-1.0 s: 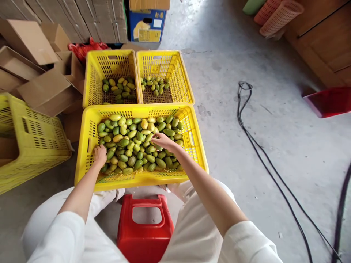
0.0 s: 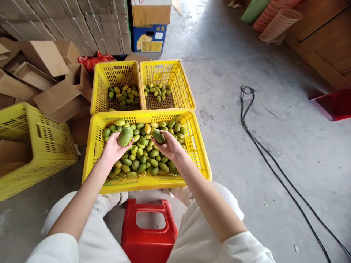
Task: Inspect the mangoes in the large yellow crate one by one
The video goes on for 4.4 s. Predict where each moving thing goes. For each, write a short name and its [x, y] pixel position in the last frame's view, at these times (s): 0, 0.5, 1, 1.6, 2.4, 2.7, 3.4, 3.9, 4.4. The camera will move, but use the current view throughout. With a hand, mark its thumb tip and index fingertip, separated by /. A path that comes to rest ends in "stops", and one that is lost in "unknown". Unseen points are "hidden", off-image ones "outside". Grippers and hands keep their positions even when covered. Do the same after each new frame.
large green mango: [126, 136] [118, 138] [131, 142] [133, 141] [135, 178] [140, 176] [136, 154] [130, 129] [132, 134]
small green mango: [159, 136] [159, 138] [158, 138] [161, 137] [159, 173] [161, 175] [155, 150] [170, 127] [170, 127]
left hand: [122, 131]/[126, 128] [115, 132]/[123, 132] [131, 133]/[136, 135] [134, 136]/[133, 137] [132, 172]/[134, 170] [135, 169]/[133, 166] [132, 150]/[137, 142] [130, 125]/[126, 126] [131, 131]/[124, 132]
right hand: [158, 131]/[159, 130] [160, 132]/[161, 134] [159, 133]/[159, 133] [159, 130]/[159, 132] [165, 167]/[159, 166] [166, 169]/[163, 168] [156, 144]/[155, 142] [171, 119]/[171, 123] [168, 121]/[170, 122]

